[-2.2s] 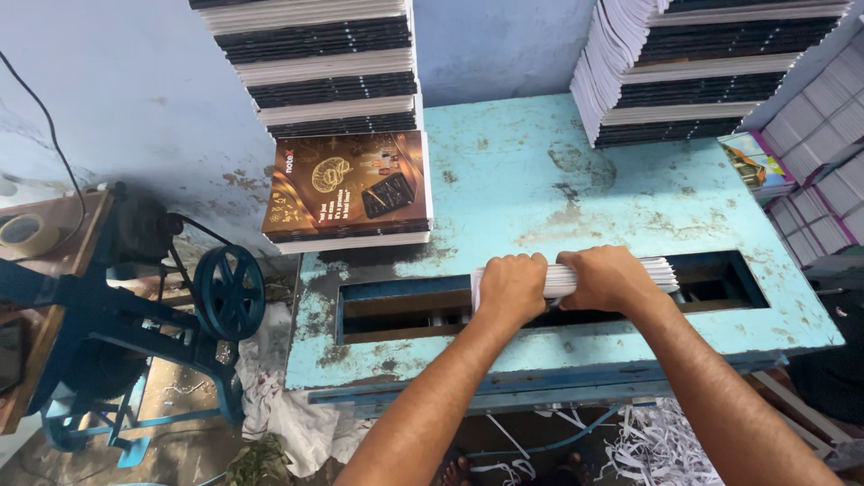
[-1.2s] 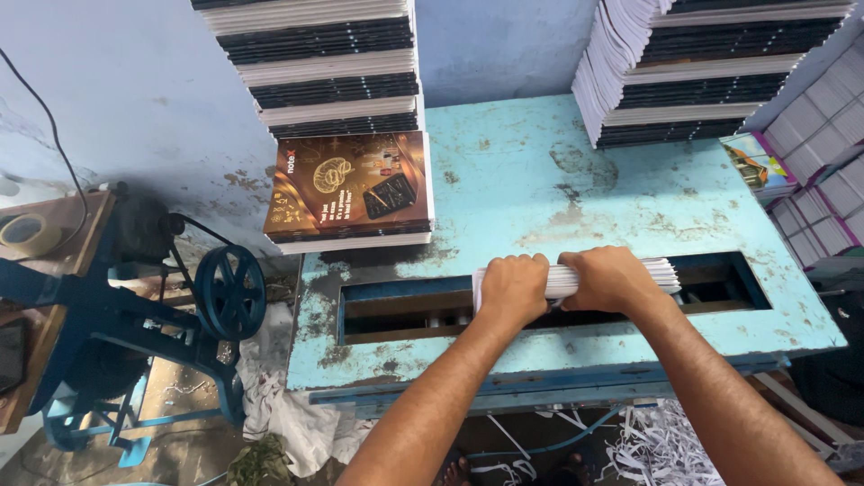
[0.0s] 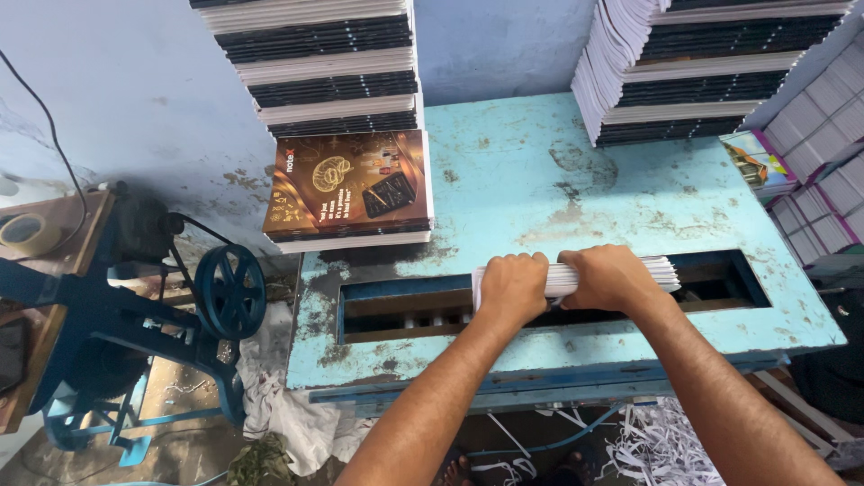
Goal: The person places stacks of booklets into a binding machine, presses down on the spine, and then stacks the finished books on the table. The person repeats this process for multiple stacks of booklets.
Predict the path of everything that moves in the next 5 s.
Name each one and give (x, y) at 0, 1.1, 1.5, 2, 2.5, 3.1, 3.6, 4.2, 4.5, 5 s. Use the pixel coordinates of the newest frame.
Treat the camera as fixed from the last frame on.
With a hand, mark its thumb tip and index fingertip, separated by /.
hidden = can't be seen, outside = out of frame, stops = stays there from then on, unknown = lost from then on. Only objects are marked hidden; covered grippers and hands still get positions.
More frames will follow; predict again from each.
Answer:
stack of booklets with blue face covers: (575, 282) (576, 284) (575, 284) (575, 284) (575, 284) (576, 284) (576, 285) (576, 284) (577, 285) (563, 244)
left hand: (542, 296)/(534, 274) (541, 297)/(535, 275) (541, 296)/(534, 275) (541, 296)/(534, 275) (538, 292)/(534, 275) (540, 296)/(535, 276) (540, 298)/(535, 276) (536, 292)/(535, 277) (546, 312)/(533, 267) (462, 310)/(451, 295)
right hand: (567, 307)/(570, 272) (567, 308)/(571, 274) (567, 308)/(573, 275) (566, 306)/(571, 273) (567, 307)/(570, 274) (567, 308)/(566, 272) (567, 308)/(566, 273) (565, 308)/(561, 268) (567, 310)/(558, 264) (604, 264)/(608, 206)

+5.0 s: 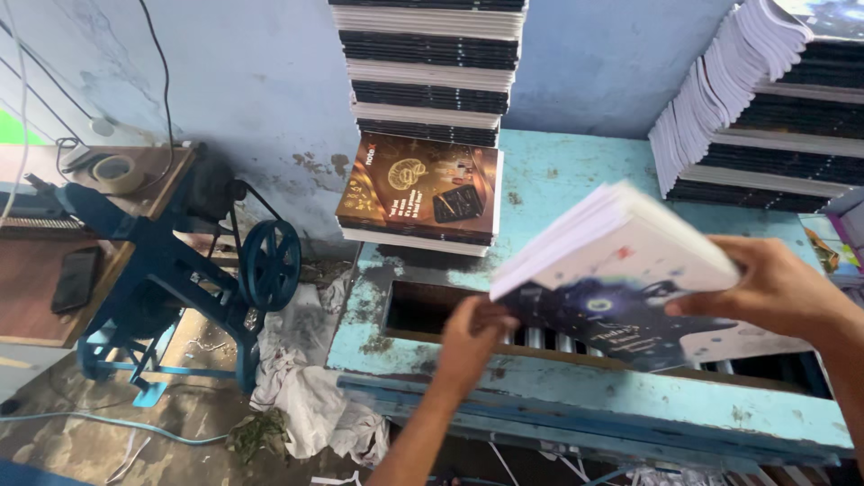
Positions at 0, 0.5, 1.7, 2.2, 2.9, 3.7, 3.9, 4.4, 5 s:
stack of booklets with blue face covers: (621, 283) (566, 267) (443, 169) (434, 162) (422, 165) (431, 168) stops
stack of booklets with blue face covers: (826, 38) (826, 38) (826, 38) (826, 38) (826, 38) (826, 38) (820, 55) (818, 64) (755, 128)
left hand: (512, 325)/(500, 309) (479, 269)/(479, 257) (359, 157)/(329, 143) (363, 184)/(364, 192) (401, 171)/(385, 153) (720, 64)/(692, 83) (774, 41)/(735, 69) (809, 65)/(782, 85) (734, 156)/(724, 159)
right hand: (667, 311)/(678, 255) (601, 294)/(596, 276) (433, 187)/(433, 191) (422, 178)/(421, 182) (530, 231)/(521, 238) (800, 195)/(779, 198) (824, 198)/(803, 200) outside outside

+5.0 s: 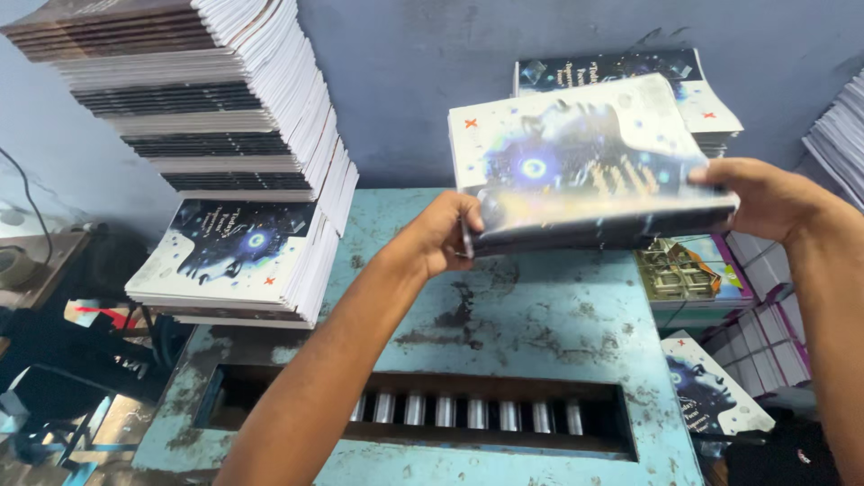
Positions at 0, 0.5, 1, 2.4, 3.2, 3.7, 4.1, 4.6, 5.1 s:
stack of booklets with blue face covers: (587, 162) (520, 255) (518, 278) (526, 285) (598, 342) (603, 345) (606, 350) (605, 379) (588, 372)
left hand: (478, 222)/(480, 222) (430, 312)/(434, 281) (421, 308)/(416, 263) (468, 283)/(470, 262) (494, 373)/(495, 339) (511, 374)/(509, 327) (517, 377)/(514, 336) (506, 393)/(510, 369) (488, 392)/(492, 370)
right hand: (693, 174)/(666, 182) (589, 298)/(582, 258) (577, 316)/(569, 278) (564, 335)/(564, 310) (651, 408)/(662, 382) (653, 407)/(665, 371) (654, 416)/(666, 381) (638, 443)/(645, 396) (627, 429)/(634, 398)

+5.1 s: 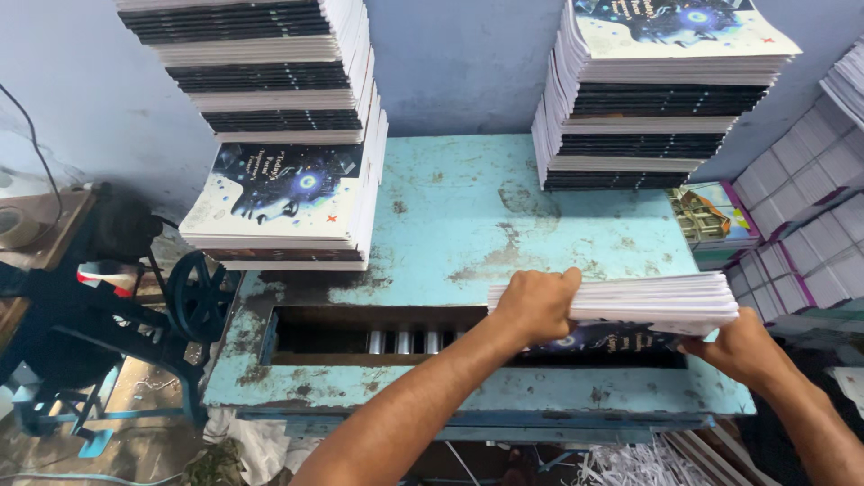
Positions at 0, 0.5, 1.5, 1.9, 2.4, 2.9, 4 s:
stack of booklets with blue face covers: (613, 312) (589, 307) (576, 305) (562, 310) (562, 324) (521, 318) (507, 318)
left hand: (559, 313)/(561, 292) (539, 310)/(535, 283) (536, 312)/(534, 284) (521, 317)/(529, 297) (525, 328)/(532, 311) (486, 323)/(492, 307) (475, 321)/(481, 304)
right hand: (675, 343)/(679, 316) (656, 343)/(658, 317) (610, 314)/(606, 275) (591, 332)/(596, 296) (589, 346)/(603, 314) (548, 340)/(556, 303) (567, 331)/(596, 316)

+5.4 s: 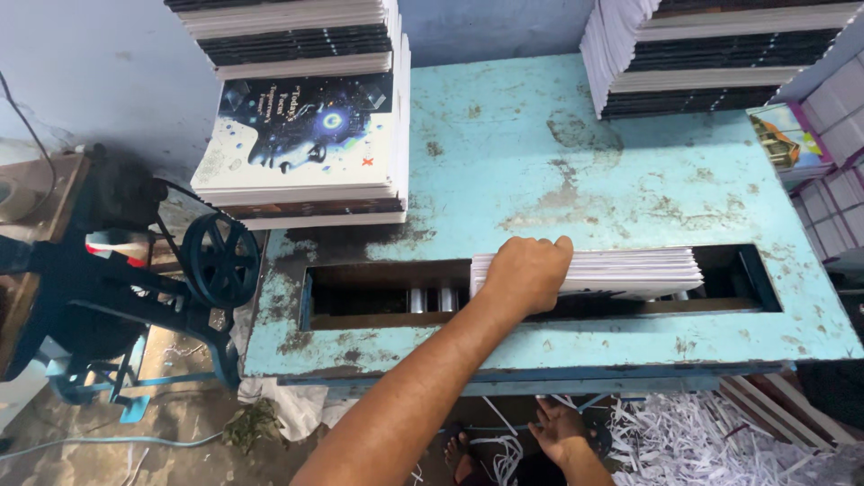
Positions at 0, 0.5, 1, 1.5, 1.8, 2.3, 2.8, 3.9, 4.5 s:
left hand: (544, 280)/(551, 261) (545, 283)/(552, 263) (548, 287)/(555, 265) (554, 297)/(553, 264) (556, 302)/(553, 264) (553, 299)/(555, 263) (555, 298)/(558, 259) (552, 292)/(551, 265) (559, 296)/(551, 265)
right hand: (542, 401)/(543, 386) (563, 420)/(548, 422) (613, 288)/(605, 272) (573, 305)/(580, 251) (568, 303)/(589, 259) (566, 302)/(587, 266) (567, 303)/(587, 266) stops

